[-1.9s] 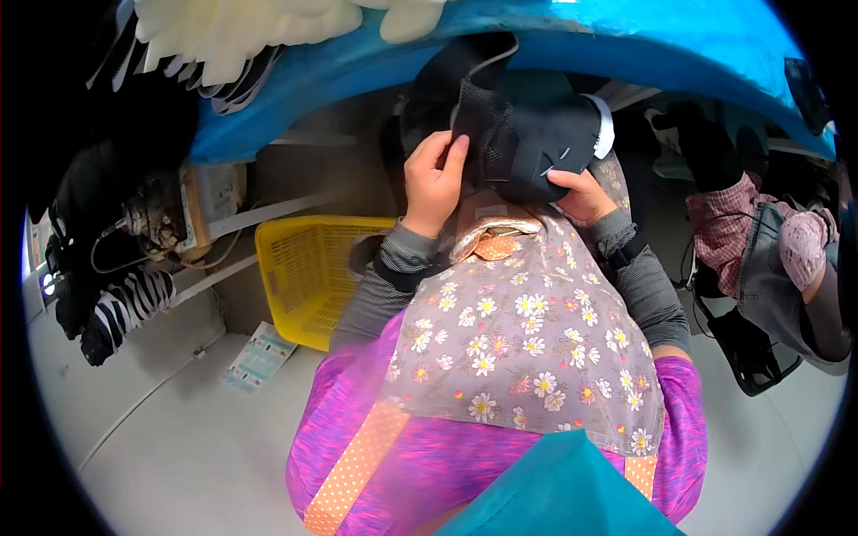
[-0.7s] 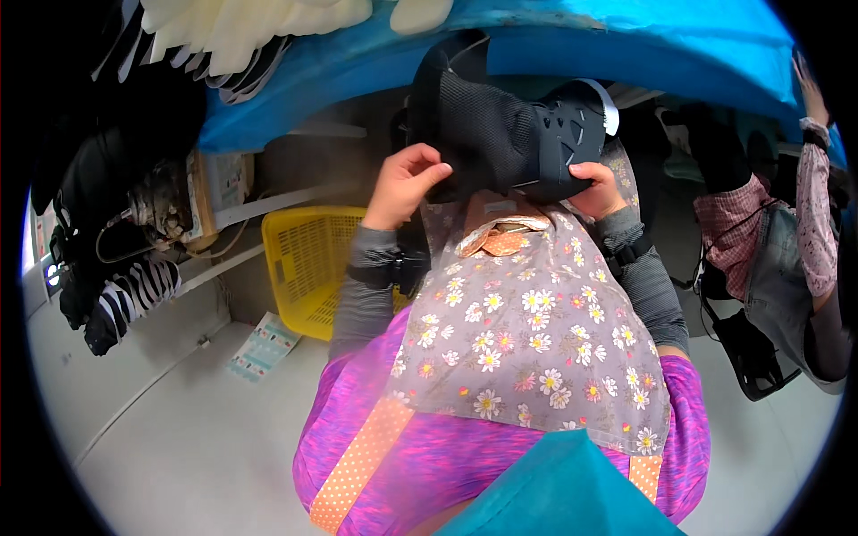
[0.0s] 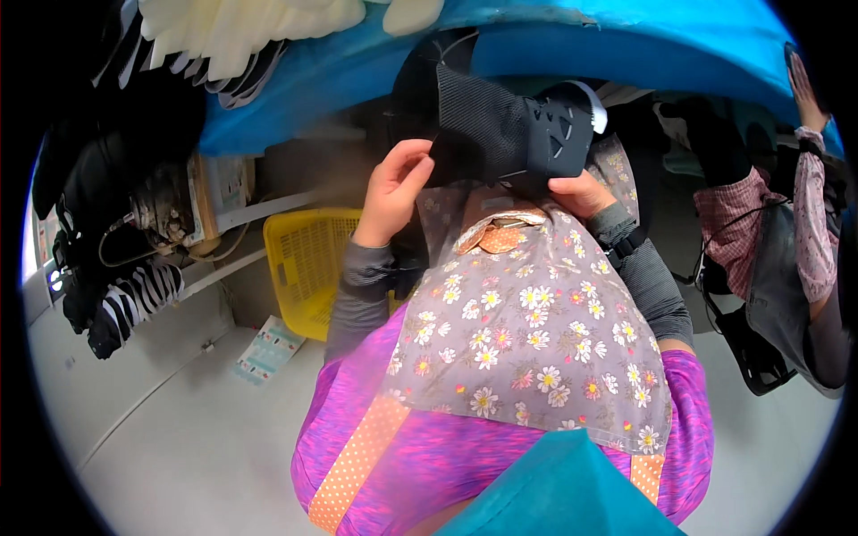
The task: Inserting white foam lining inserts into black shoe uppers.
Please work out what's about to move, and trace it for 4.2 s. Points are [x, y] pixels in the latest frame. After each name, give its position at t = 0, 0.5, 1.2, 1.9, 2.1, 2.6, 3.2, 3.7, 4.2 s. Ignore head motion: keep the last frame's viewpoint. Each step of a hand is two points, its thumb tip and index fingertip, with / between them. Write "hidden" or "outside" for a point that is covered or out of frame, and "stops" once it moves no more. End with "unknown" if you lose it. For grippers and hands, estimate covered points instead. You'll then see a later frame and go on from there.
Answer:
black shoe upper: [499, 125] [493, 125] [525, 122] [530, 123] [532, 126] [516, 130] [519, 125] [518, 132] [522, 138]
left hand: [432, 168]/[429, 150] [417, 169]/[388, 144] [485, 81]/[478, 83] [492, 82]/[490, 82] [491, 79]/[484, 83] [488, 86]/[478, 88] [496, 65]/[484, 72] [489, 79]/[482, 78] [494, 76]/[480, 85]
right hand: [558, 180]/[532, 151] [555, 177]/[533, 151] [563, 156]/[539, 126] [538, 176]/[519, 144] [553, 168]/[532, 141] [532, 172]/[505, 155] [553, 159]/[520, 144] [547, 160]/[519, 145] [552, 171]/[527, 147]

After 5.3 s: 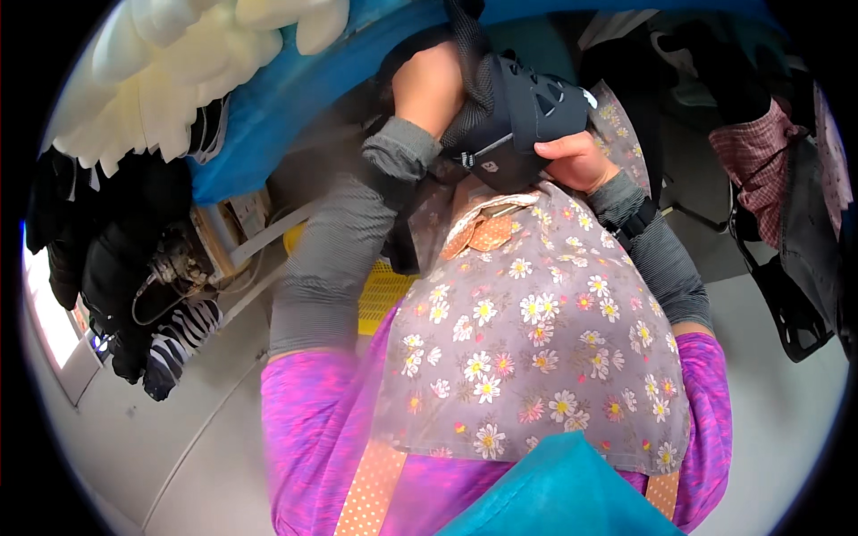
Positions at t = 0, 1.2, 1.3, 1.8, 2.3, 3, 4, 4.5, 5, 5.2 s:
black shoe upper: [503, 110] [498, 103] [498, 107] [491, 101] [491, 104] [502, 96] [462, 89] [471, 87] [465, 101] [463, 96]
left hand: [463, 63]/[453, 65] [449, 67]/[447, 61] [451, 67]/[449, 62] [444, 47]/[435, 49] [449, 69]/[442, 63] [452, 48]/[452, 60] [380, 89]/[358, 77] [428, 78]/[418, 94] [449, 37]/[422, 56] [429, 25]/[415, 48]
right hand: [539, 144]/[510, 119] [534, 125]/[501, 108] [535, 131]/[499, 109] [525, 128]/[496, 117] [538, 121]/[506, 110] [528, 131]/[501, 106] [529, 118]/[513, 98] [529, 108]/[501, 96] [516, 98]/[481, 96] [516, 98]/[486, 91]

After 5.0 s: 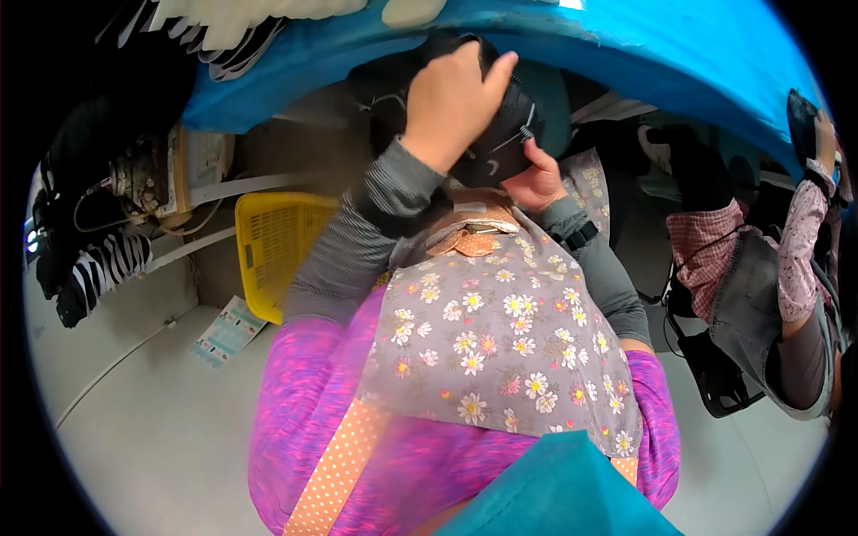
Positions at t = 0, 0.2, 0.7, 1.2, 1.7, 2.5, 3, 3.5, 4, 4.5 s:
left hand: [514, 66]/[480, 70] [494, 50]/[468, 62] [520, 60]/[494, 66] [508, 61]/[475, 73] [504, 75]/[479, 86] [501, 71]/[472, 82] [500, 58]/[472, 74] [501, 70]/[475, 83] [463, 60]/[459, 85] [429, 67]/[427, 92]
right hand: [527, 138]/[497, 126] [529, 137]/[504, 123] [520, 147]/[504, 135] [517, 158]/[499, 138] [517, 162]/[501, 144] [512, 162]/[496, 143] [519, 160]/[503, 137] [518, 163]/[501, 141] [504, 163]/[503, 141] [524, 164]/[515, 143]

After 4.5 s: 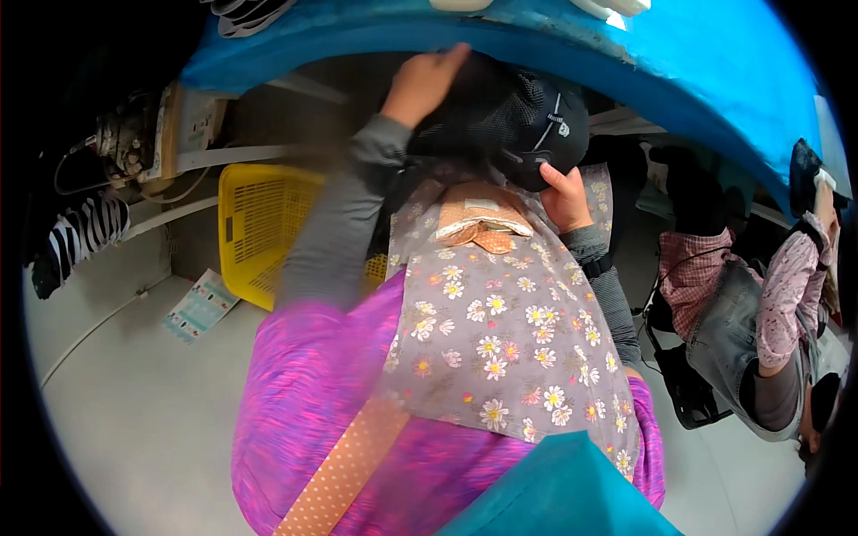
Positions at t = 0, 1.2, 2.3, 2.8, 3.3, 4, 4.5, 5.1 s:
black shoe upper: [507, 114] [535, 130] [536, 136] [538, 138] [532, 141] [529, 142] [527, 139] [535, 141]
left hand: [464, 54]/[453, 79] [537, 49]/[519, 57] [541, 72]/[515, 75] [546, 67]/[522, 68] [523, 71]/[513, 77] [519, 68]/[511, 75] [519, 68]/[513, 75] [516, 65]/[512, 65]
right hand: [543, 168]/[535, 145] [560, 173]/[547, 140] [579, 163]/[551, 134] [588, 166]/[555, 135] [580, 164]/[547, 137] stops

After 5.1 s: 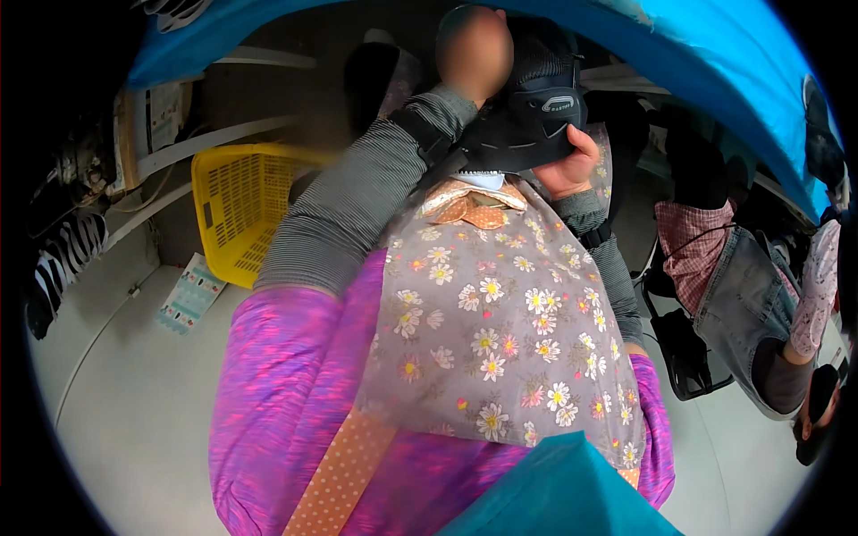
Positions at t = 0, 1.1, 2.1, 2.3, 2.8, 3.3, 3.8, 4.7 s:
black shoe upper: [526, 100] [523, 93] [524, 92] [525, 91] [522, 91] [530, 97] [520, 91] [778, 224]
left hand: [502, 17]/[497, 17] [500, 17]/[496, 22] [501, 10]/[496, 15] [507, 9]/[501, 15] [500, 15]/[498, 15] [505, 21]/[500, 23] [494, 19]/[485, 12] [766, 140]/outside
right hand: [576, 127]/[538, 98] [570, 128]/[535, 97] [566, 127]/[534, 98] [575, 127]/[540, 96] [569, 126]/[535, 99] [580, 114]/[548, 95] [599, 111]/[556, 84] unknown

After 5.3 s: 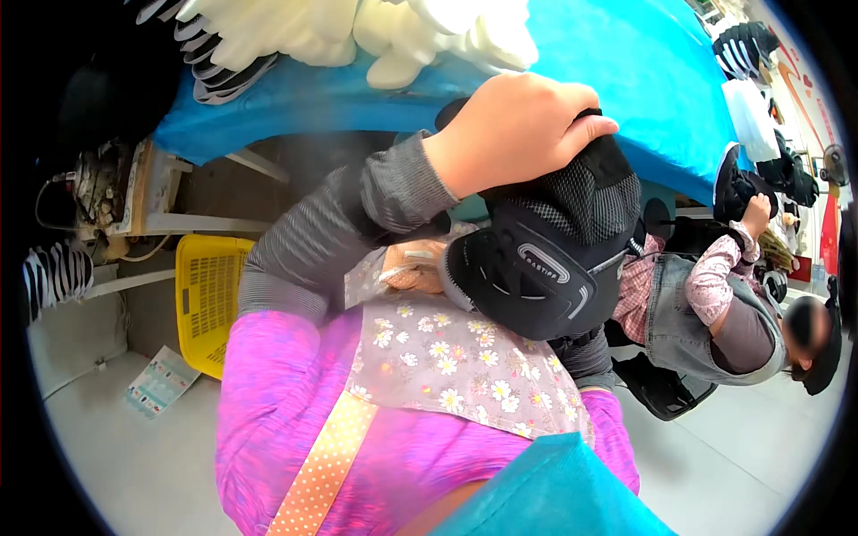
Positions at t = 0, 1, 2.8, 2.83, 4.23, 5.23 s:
black shoe upper: [550, 228] [520, 223] [508, 205] [510, 209] [528, 186] [525, 218]
left hand: [607, 130]/[581, 117] [527, 124]/[504, 135] [505, 244]/[493, 195] [506, 248]/[494, 200] [481, 253]/[486, 249] [509, 194]/[495, 197]

